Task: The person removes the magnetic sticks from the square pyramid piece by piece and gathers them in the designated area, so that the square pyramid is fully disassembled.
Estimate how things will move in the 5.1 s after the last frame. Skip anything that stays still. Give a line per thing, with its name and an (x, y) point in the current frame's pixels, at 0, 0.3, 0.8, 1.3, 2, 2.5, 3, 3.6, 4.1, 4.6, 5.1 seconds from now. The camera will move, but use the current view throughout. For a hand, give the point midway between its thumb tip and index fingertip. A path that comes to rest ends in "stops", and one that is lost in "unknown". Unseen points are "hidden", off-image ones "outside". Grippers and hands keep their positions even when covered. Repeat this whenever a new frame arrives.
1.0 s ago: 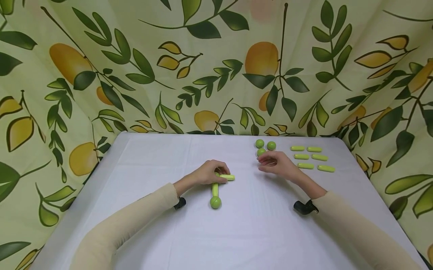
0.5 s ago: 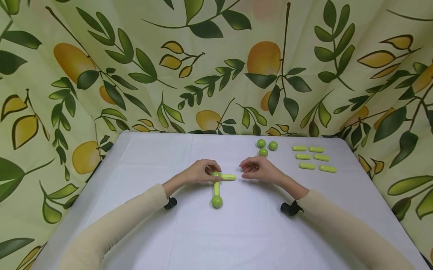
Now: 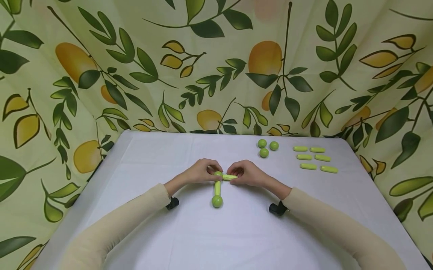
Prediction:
lime green magnetic stick: (230, 177) (232, 177) (248, 171) (284, 170) (312, 178) stops
lime green magnetic stick: (218, 188) (219, 189) (216, 189) (216, 188) (216, 188) (216, 188) (216, 188) (220, 187) (219, 182) (216, 177) (219, 176)
green magnetic ball: (219, 175) (220, 175) (217, 176) (217, 176) (218, 175) (217, 176) (218, 176) (226, 177) (226, 176) (227, 175) (230, 176)
green magnetic ball: (217, 201) (217, 202) (214, 201) (214, 202) (214, 202) (214, 201) (214, 201) (212, 198) (210, 193) (209, 183) (208, 174)
right hand: (231, 181) (232, 180) (250, 174) (287, 173) (315, 181) (316, 182) (322, 174) (290, 169) (265, 170) (248, 172) (231, 178)

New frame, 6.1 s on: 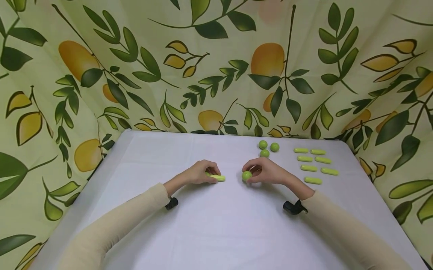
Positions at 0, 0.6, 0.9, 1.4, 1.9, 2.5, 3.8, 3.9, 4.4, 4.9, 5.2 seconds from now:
lime green magnetic stick: (218, 178) (218, 178) (218, 178) (218, 178) (218, 178) (219, 178) (226, 179) (226, 179) (227, 179) stops
green magnetic ball: (247, 176) (274, 167) (284, 161) (278, 157) stops
green magnetic ball: (208, 175) (208, 175) (207, 175) (207, 175) (208, 175) (209, 175) (213, 177) (213, 177) (214, 177) stops
right hand: (248, 179) (276, 168) (286, 161) (280, 157) (281, 156) (289, 157) (235, 180) (232, 181) (231, 182) (234, 180) (234, 179)

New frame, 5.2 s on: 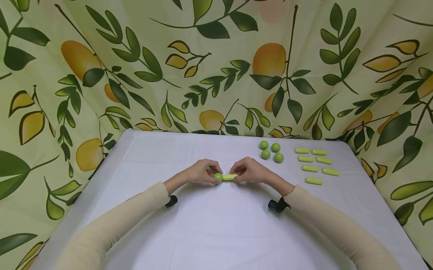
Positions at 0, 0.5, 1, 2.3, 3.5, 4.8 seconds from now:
lime green magnetic stick: (230, 177) (236, 174) (265, 173) (336, 186) stops
green magnetic ball: (219, 177) (216, 177) (214, 177) (214, 177) (233, 159) (264, 164)
left hand: (222, 181) (220, 180) (218, 179) (218, 179) (237, 161) (269, 165)
right hand: (235, 179) (241, 177) (271, 176) (345, 188) stops

